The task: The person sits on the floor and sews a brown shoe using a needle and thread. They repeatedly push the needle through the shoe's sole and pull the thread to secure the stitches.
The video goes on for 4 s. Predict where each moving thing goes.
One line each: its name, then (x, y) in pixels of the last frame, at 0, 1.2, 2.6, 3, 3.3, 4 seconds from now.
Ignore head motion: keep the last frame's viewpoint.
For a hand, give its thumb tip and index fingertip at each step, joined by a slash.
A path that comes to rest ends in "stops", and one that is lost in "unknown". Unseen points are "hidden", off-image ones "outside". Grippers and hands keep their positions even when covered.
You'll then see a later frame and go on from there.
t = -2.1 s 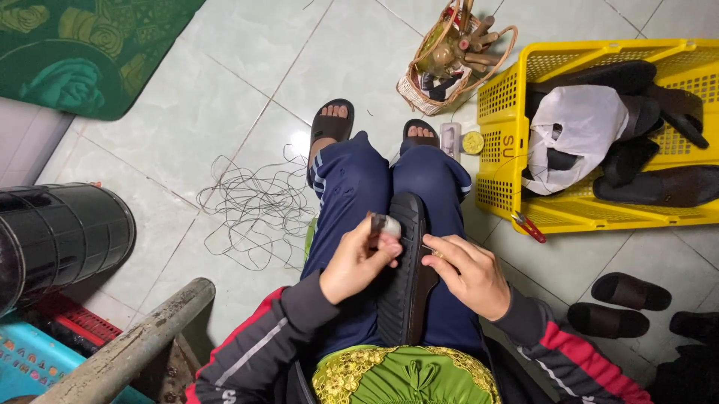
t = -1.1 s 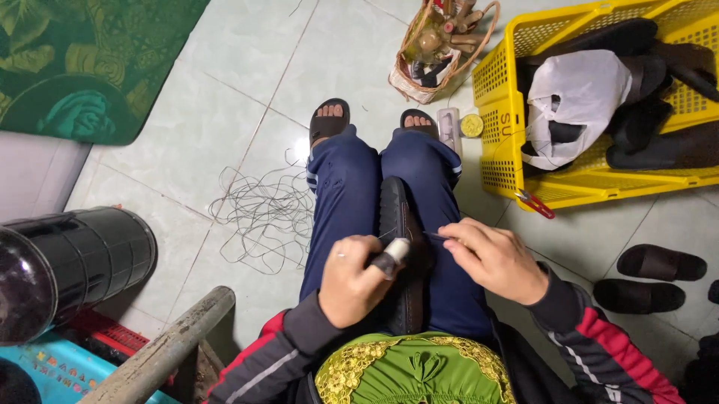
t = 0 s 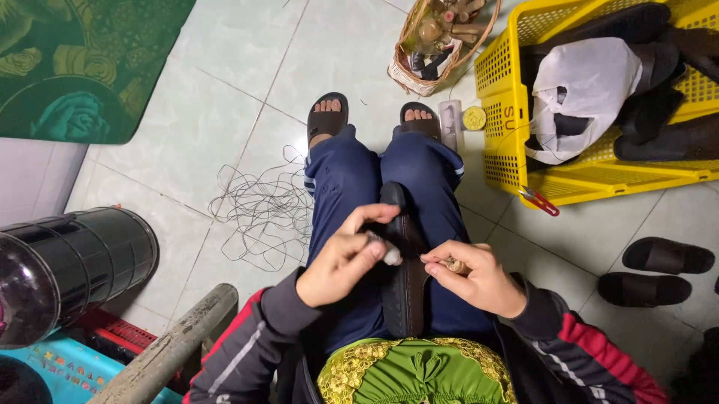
wooden-handled sewing awl: (453, 265) hidden (423, 232) (432, 232) (438, 231) (453, 230)
long black thread: (413, 256) (376, 222) (384, 228) (393, 233) (415, 228) (424, 223)
left hand: (381, 250)/(390, 265) (374, 243)/(362, 202) (378, 228)/(375, 214) (384, 232)/(379, 213) (382, 250)/(375, 224) (424, 240)/(417, 238)
right hand: (431, 269)/(426, 264) (430, 236)/(401, 219) (411, 242)/(407, 221) (448, 237)/(410, 227) (492, 236)/(453, 216) (444, 237)/(440, 223)

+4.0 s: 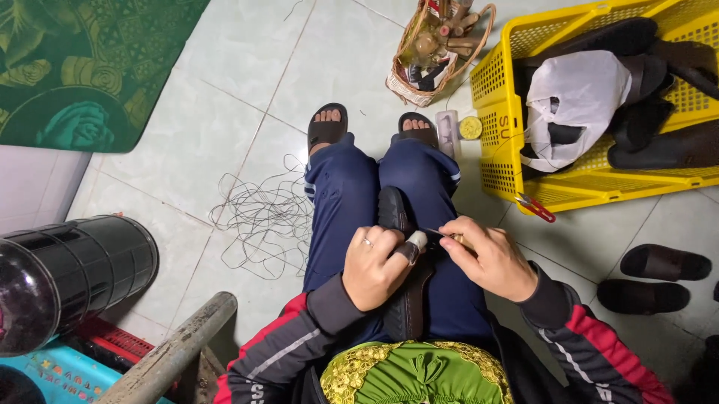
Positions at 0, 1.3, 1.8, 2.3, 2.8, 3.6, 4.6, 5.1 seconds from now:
brown slide sandal with black sole: (407, 274) (401, 273) (403, 265) (401, 270) (399, 271) (393, 279) (402, 269) (411, 276)
wooden-handled sewing awl: (454, 238) (455, 252) (427, 233) hidden hidden hidden hidden (435, 248)
long black thread: (425, 231) (408, 243) (357, 216) (384, 227) (380, 232) (391, 252) (413, 261) (418, 245)
left hand: (425, 249)/(418, 246) (376, 158)/(384, 206) (276, 174)/(298, 186) (393, 251)/(382, 212) (400, 253)/(388, 215) (379, 266)/(389, 257) (390, 263)/(381, 242) (412, 254)/(409, 254)
right hand: (445, 245)/(441, 231) (430, 258)/(425, 253) (438, 237)/(416, 224) (437, 232)/(406, 226) (439, 235)/(395, 222) (414, 245)/(402, 227) (436, 263)/(409, 251) (438, 247)/(431, 246)

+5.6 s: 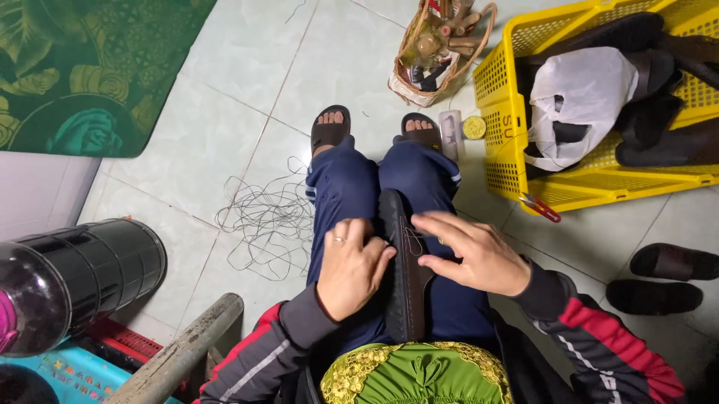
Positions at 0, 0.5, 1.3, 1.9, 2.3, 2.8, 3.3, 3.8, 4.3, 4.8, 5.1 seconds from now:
brown slide sandal with black sole: (407, 269) (400, 269) (400, 269) (401, 273) (399, 277) (394, 281) (398, 276) (402, 273) (402, 275) (409, 275) (406, 268)
wooden-handled sewing awl: (442, 245) (451, 245) hidden hidden hidden (417, 234) (413, 233) (433, 231) (454, 228) (454, 233) (454, 235)
long black thread: (413, 240) (408, 237) (376, 222) (383, 230) (380, 237) (383, 238) (388, 234) (418, 222) (414, 228) (420, 245) (417, 226)
left hand: (397, 248)/(380, 250) (362, 135)/(369, 181) (372, 242)/(360, 207) (398, 253)/(384, 216) (401, 257)/(387, 220) (399, 257)/(373, 231) (384, 239)/(377, 220) (386, 244)/(382, 220) (402, 260)/(389, 255) (415, 250)/(404, 255) (401, 246)/(372, 232)
right hand: (421, 256)/(411, 215) (423, 245)/(419, 242) (433, 230)/(403, 217) (434, 233)/(403, 224) (436, 240)/(399, 225) (416, 244)/(407, 222) (414, 241)/(407, 228) (498, 216)/(455, 194) (447, 240)/(435, 222) (474, 223)/(456, 216) (449, 221)/(429, 194)

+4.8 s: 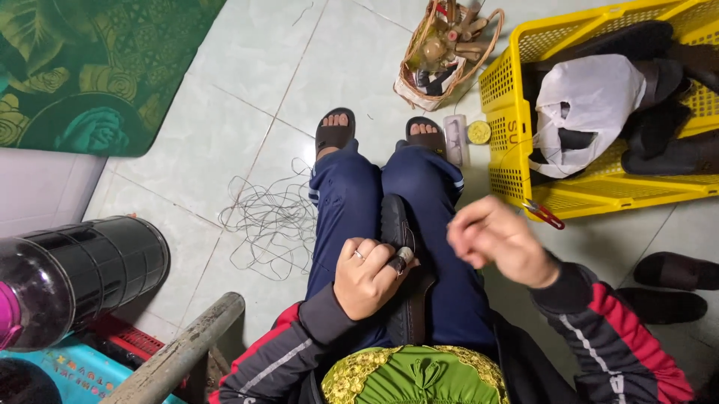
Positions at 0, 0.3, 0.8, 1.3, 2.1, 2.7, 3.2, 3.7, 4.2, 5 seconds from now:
brown slide sandal with black sole: (410, 278) (406, 272) (403, 279) (401, 280) (380, 279) (357, 285) (370, 284) (376, 284) (370, 282) (383, 286)
long black thread: (421, 249) (419, 231) (410, 241) (359, 222) (378, 237) (359, 241) (367, 243) (378, 241) (375, 241) (408, 251)
left hand: (417, 254)/(406, 258) (402, 250)/(374, 235) (350, 160)/(383, 177) (286, 196)/(275, 183) (388, 260)/(372, 240) (371, 264)/(350, 242) (364, 247)/(356, 240) (376, 251)/(370, 234) (355, 268)/(352, 273) (390, 267)/(387, 265)
right hand: (475, 229)/(458, 221) (451, 226)/(432, 199) (426, 251)/(420, 244) (436, 231)/(415, 225) (437, 218)/(408, 221) (399, 241)/(378, 224) (401, 239)/(392, 223) (413, 231)/(387, 224) (445, 255)/(406, 248) (461, 227)/(443, 222)

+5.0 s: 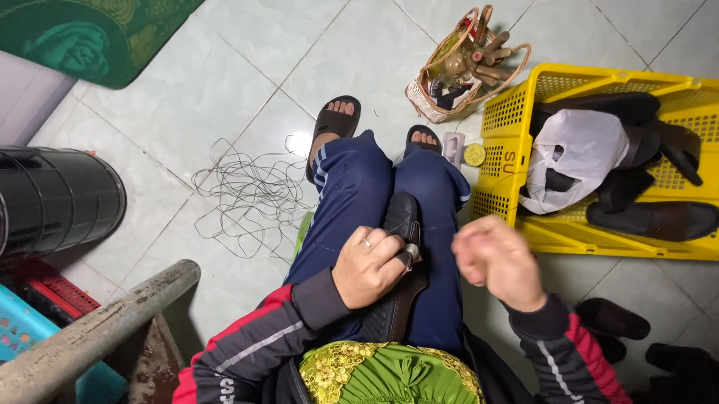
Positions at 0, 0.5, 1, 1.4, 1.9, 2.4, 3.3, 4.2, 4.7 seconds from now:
brown slide sandal with black sole: (400, 281) (420, 273) (422, 271) (425, 262) (420, 267) (426, 255) (427, 269) (424, 273) (422, 275)
wooden-handled sewing awl: hidden (471, 256) (471, 240) (465, 244) (466, 259) (465, 234) hidden hidden hidden
long black thread: (427, 251) (434, 239) (444, 228) (444, 218) (444, 213) (439, 210) (407, 203) (416, 224) (415, 226)
left hand: (414, 263)/(405, 261) (428, 260)/(400, 245) (431, 138)/(436, 161) (472, 45)/(484, 65) (450, 48)/(470, 61) outside/(447, 2) (369, 201)/(373, 192) (424, 255)/(421, 211) (423, 257)/(421, 212)
right hand: (480, 239)/(464, 230) (451, 247)/(445, 243) (449, 242)/(441, 234) (443, 250)/(432, 236) (445, 264)/(435, 254) (446, 234)/(437, 227) (464, 242)/(444, 220) (470, 243)/(440, 227) (471, 248)/(437, 227)

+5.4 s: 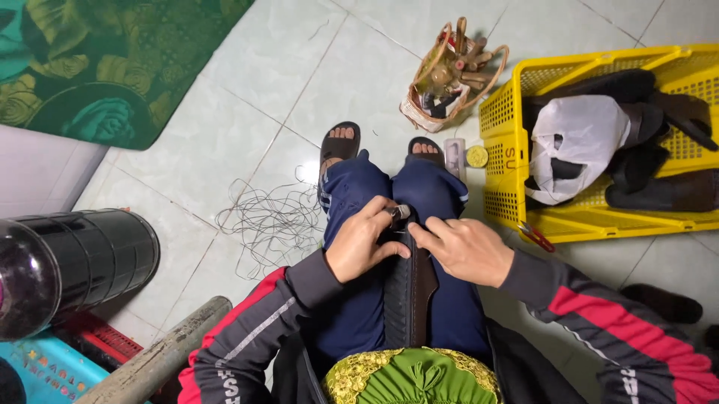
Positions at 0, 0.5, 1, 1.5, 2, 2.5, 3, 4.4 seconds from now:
brown slide sandal with black sole: (408, 281) (407, 276) (410, 276) (417, 266) stops
wooden-handled sewing awl: hidden (432, 240) (438, 246) (445, 251) (451, 256) (461, 223) (463, 213) (450, 235)
long black thread: (397, 231) (412, 244) (403, 238) (429, 231) (432, 215) (432, 214) (434, 209) (424, 222)
left hand: (410, 256)/(403, 216) (393, 254)/(407, 250) (399, 246)/(395, 216) (398, 248)/(397, 226) (408, 238)/(405, 211) (409, 239)/(410, 221) (411, 240)/(413, 222) (409, 240)/(406, 222)
right hand: (431, 238)/(405, 224) (430, 245)/(418, 227) (451, 241)/(422, 224) (463, 267)/(432, 245) (426, 252)/(434, 236) (444, 217)/(441, 211) (449, 207)/(447, 199) (429, 237)/(426, 234)

